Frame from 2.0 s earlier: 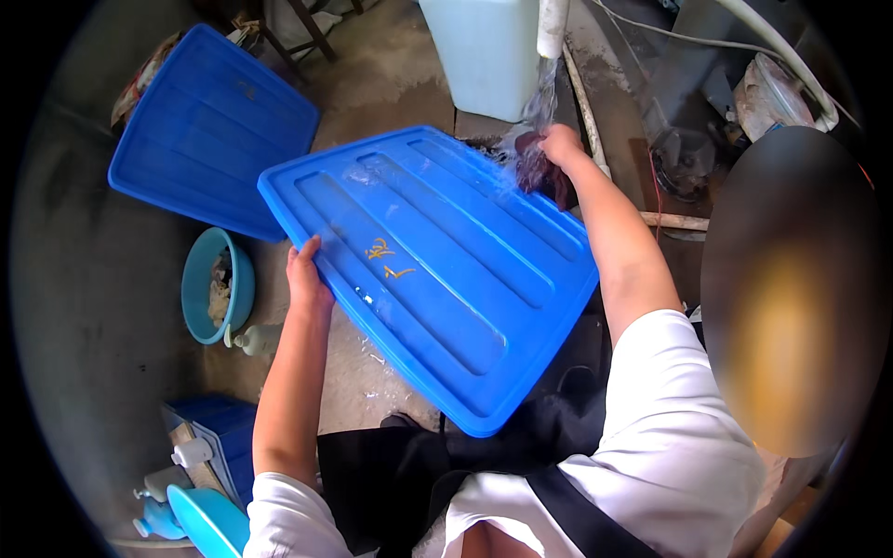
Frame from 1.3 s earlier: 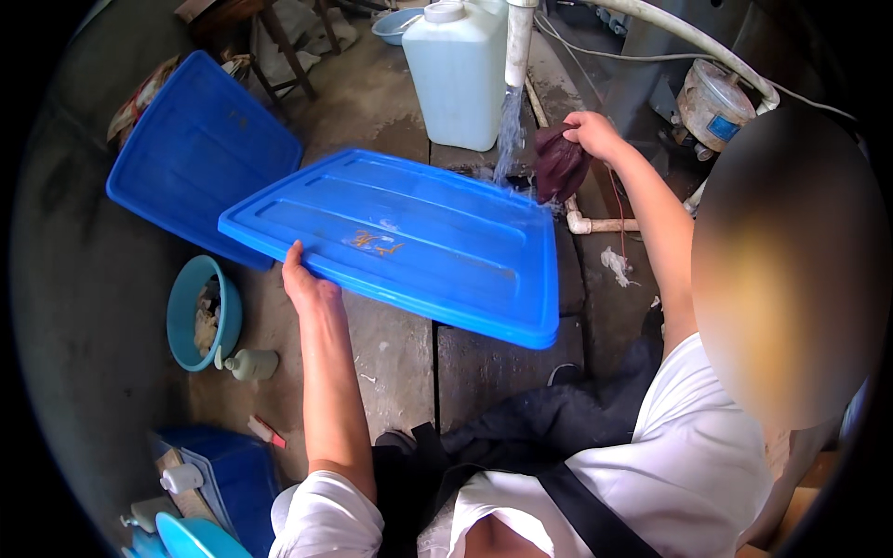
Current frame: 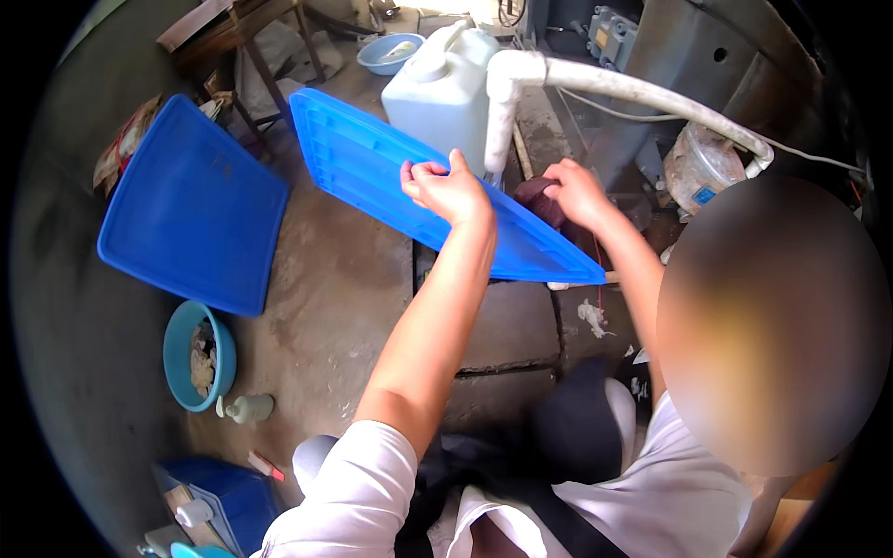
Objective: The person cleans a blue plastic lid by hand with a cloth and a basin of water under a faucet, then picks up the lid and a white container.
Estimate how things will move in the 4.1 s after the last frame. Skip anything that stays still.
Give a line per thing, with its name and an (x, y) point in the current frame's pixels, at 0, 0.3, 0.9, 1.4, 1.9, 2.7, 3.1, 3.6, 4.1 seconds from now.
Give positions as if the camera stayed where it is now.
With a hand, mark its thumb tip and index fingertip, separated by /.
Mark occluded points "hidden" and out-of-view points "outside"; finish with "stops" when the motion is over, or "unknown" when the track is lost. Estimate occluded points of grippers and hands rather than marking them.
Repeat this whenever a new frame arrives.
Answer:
blue plastic lid with orange lettering: (423, 194) (428, 191) (405, 193) (390, 183) (387, 184) (368, 180) (373, 204) (422, 192) (388, 294)
dark maroon cloth: (539, 202) (545, 198) (541, 191) (538, 198) (527, 235) (516, 230) (548, 219) (544, 235) (473, 235)
left hand: (454, 158)/(442, 174) (433, 136)/(419, 145) (369, 131)/(346, 137) (338, 121)/(319, 130) (355, 118)/(335, 126) (372, 132)/(349, 125) (447, 155)/(407, 145) (370, 215)/(344, 215) (324, 371)/(308, 366)
right hand: (547, 193)/(545, 184) (556, 199)/(557, 190) (555, 190)/(558, 181) (548, 198)/(551, 191) (537, 225)/(539, 224) (529, 209)/(526, 207) (555, 218)/(553, 217) (554, 223)/(553, 215) (482, 231)/(482, 221)

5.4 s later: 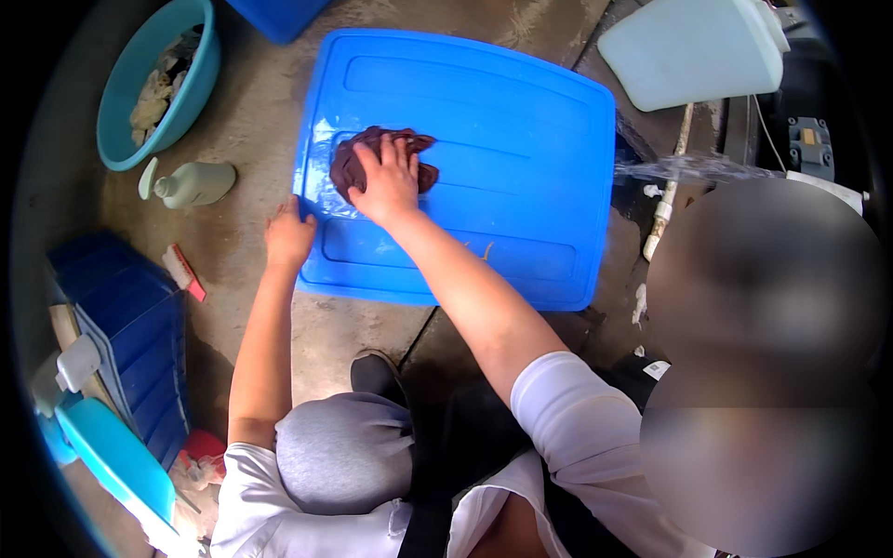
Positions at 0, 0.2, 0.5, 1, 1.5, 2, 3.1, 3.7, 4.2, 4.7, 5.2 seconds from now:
blue plastic lid with orange lettering: (458, 165) (452, 162) (456, 165) (427, 219) stops
dark maroon cloth: (380, 163) (424, 184) (558, 204) (538, 232) (536, 231) (531, 237) (492, 286) (492, 286) (492, 286) (495, 283) (463, 290)
left hand: (309, 219)/(289, 197) (302, 226)/(285, 200) (297, 225)/(288, 195) (274, 220)/(272, 186) (274, 218)/(271, 186) (266, 221)/(268, 185) unknown
right hand: (357, 191)/(366, 147) (435, 214)/(434, 175) (560, 221)/(567, 193) (560, 233)/(569, 204) (568, 222)/(562, 204) (564, 244)/(561, 234) (541, 275)/(523, 253) (543, 269)/(528, 240) (518, 362)/(512, 333) (468, 323)/(461, 312) (413, 304)/(415, 276)

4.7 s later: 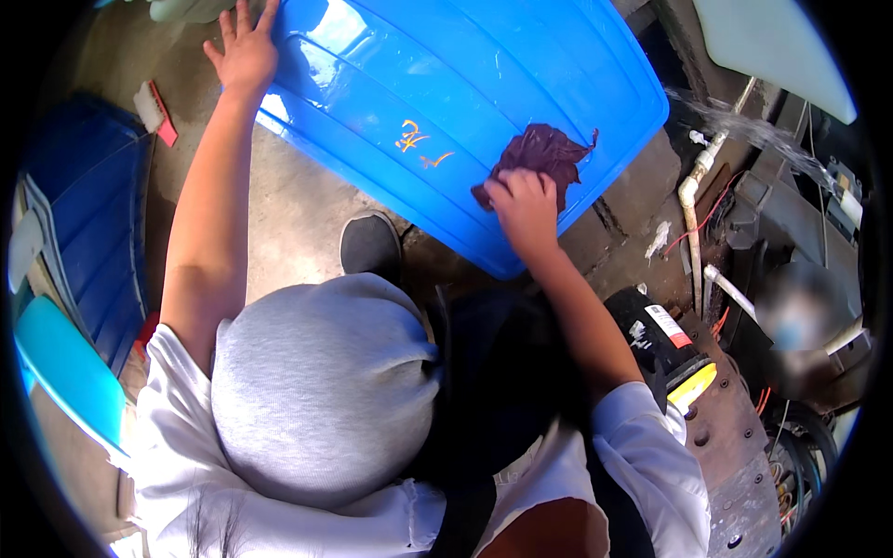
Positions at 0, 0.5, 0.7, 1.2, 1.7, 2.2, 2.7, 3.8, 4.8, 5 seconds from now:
dark maroon cloth: (537, 163) (507, 158) (494, 169) (419, 113) (431, 125) (437, 147) (449, 176) (489, 209) (471, 145) (540, 147)
light blue plastic basin: (73, 377) (73, 377) (73, 377) (73, 377) (73, 377) (73, 377) (73, 377) (73, 377) (66, 409) (62, 392)
right hand: (497, 200)/(493, 185) (443, 161)/(456, 126) (475, 211)/(476, 178) (380, 156)/(363, 122) (396, 159)/(379, 134) (441, 209)/(441, 157) (449, 234)/(454, 178) (505, 260)/(514, 210) (511, 144)/(491, 116) (585, 136)/(573, 105)

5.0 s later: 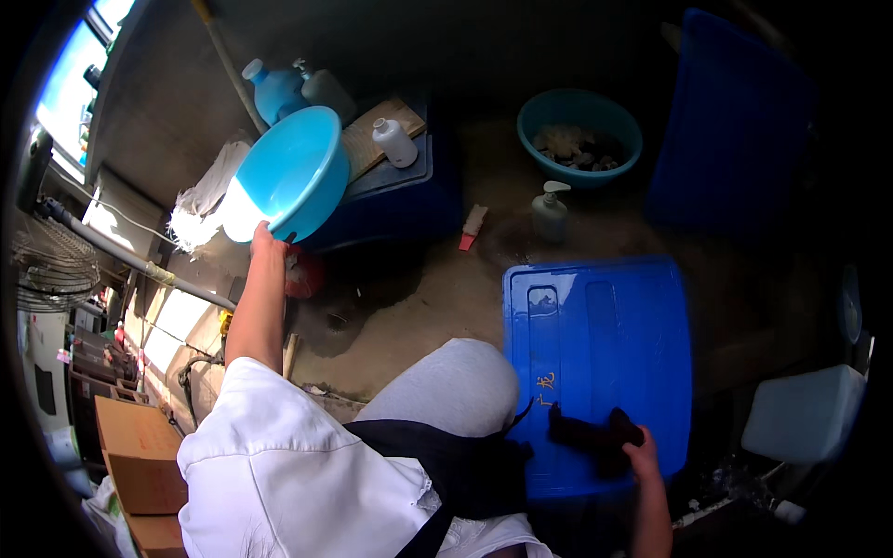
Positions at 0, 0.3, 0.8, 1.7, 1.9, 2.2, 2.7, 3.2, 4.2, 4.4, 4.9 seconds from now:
blue plastic lid with orange lettering: (600, 374) (600, 374) (600, 374) (600, 374) (600, 374) (600, 374) (600, 374) (595, 375) (667, 333) (722, 326) (797, 336)
dark maroon cloth: (597, 439) (634, 443) (685, 488) (705, 509) stops
light blue plastic basin: (287, 176) (242, 140) (688, 241) (691, 490) (688, 492) (705, 507) stops
left hand: (267, 217)/(272, 222) (212, 208)/(226, 211) (595, 205)/(592, 196) (676, 473)/(674, 468) (671, 473)/(669, 470) (687, 484)/(679, 476) (572, 316)/(571, 304) (515, 308)/(505, 309) (682, 206)/(676, 195) (804, 187)/(793, 171) (850, 322)/(847, 302)
right hand: (624, 448)/(631, 429) (657, 456)/(664, 442) (701, 493)/(709, 476) (665, 541)/(662, 545) (652, 548)/(651, 544) outside/(668, 556) outside (610, 489)/(608, 494) (641, 456)/(634, 440) (651, 430)/(647, 410) (719, 472)/(714, 470)

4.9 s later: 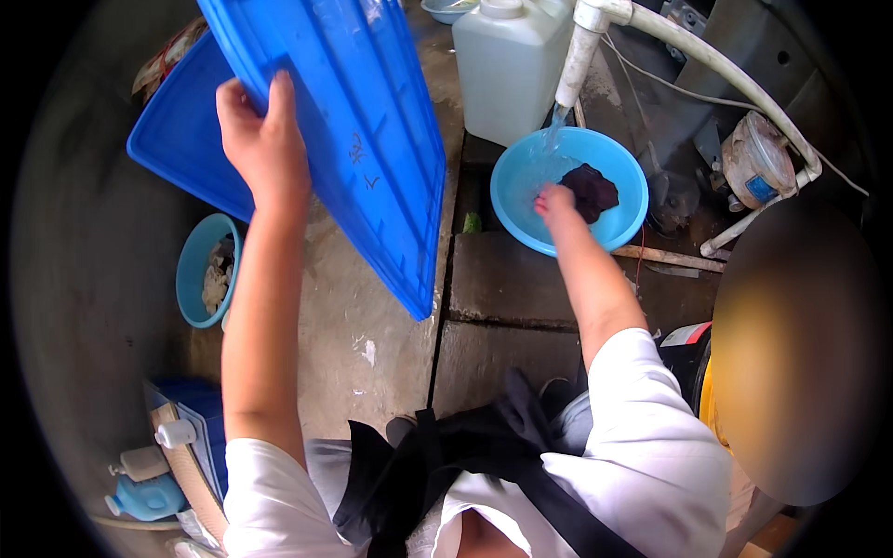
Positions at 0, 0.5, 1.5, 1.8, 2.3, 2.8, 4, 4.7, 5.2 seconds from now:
blue plastic lid with orange lettering: (356, 119) (352, 130) (357, 176) (361, 173) (375, 167) (349, 171) (308, 191) (320, 197) (318, 199)
dark maroon cloth: (589, 193) (577, 198) (547, 224) (542, 227) (508, 164) (322, 48) (411, 206) (342, 272) (344, 250)
left hand: (284, 76)/(270, 83) (321, 215)/(280, 203) (303, 248)/(248, 228) (333, 243)/(267, 212) (371, 234)/(300, 201) (364, 233)/(298, 203) (264, 257)/(235, 237) (208, 289)/(215, 232) (254, 245)/(219, 229)
right hand: (544, 183)/(542, 188) (580, 206)/(588, 182) (542, 235)/(539, 207) (536, 237)/(535, 219) (502, 158)/(502, 148) (311, 72)/(329, 48) (406, 221)/(419, 200) (352, 320)/(352, 285) (345, 293)/(350, 248)

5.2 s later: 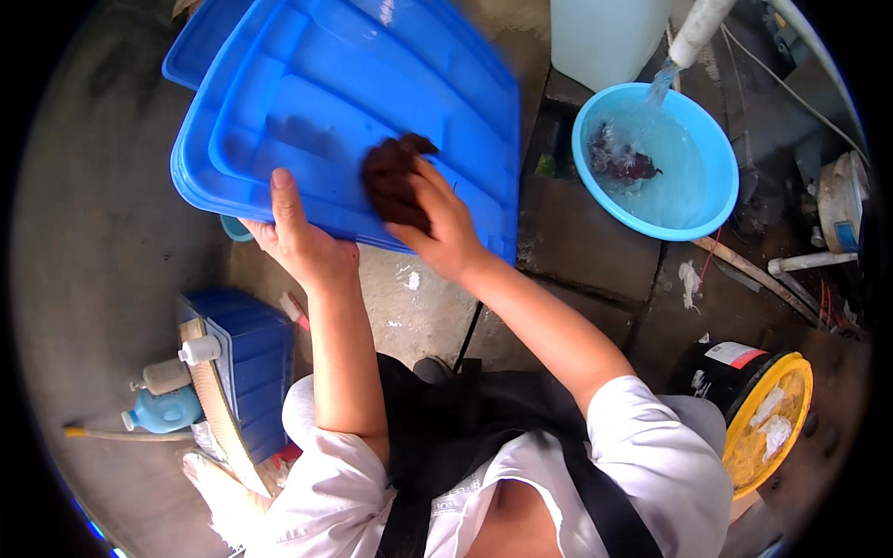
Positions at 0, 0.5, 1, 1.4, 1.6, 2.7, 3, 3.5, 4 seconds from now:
blue plastic lid with orange lettering: (370, 119) (375, 113) (356, 106) (348, 123) (350, 109) (349, 100) (327, 103) (325, 107) (313, 122)
dark maroon cloth: (396, 181) (486, 210) (399, 48) (473, 133) (483, 173) (628, 137) (453, 34) (426, 19) (467, 140)
left hand: (279, 174)/(243, 153) (266, 198)/(229, 168) (241, 256)/(223, 202) (230, 239)/(221, 217) (240, 222)/(218, 208) (308, 196)/(271, 172) (305, 191)/(268, 169) (317, 220)/(279, 190) (298, 205)/(267, 179)
right hand: (392, 228)/(404, 178) (464, 221)/(470, 207) (376, 84)/(407, 47) (465, 132)/(478, 130) (477, 177)/(489, 173) (637, 105)/(628, 111) outside (427, 17)/(435, 4) (461, 153)/(466, 134)

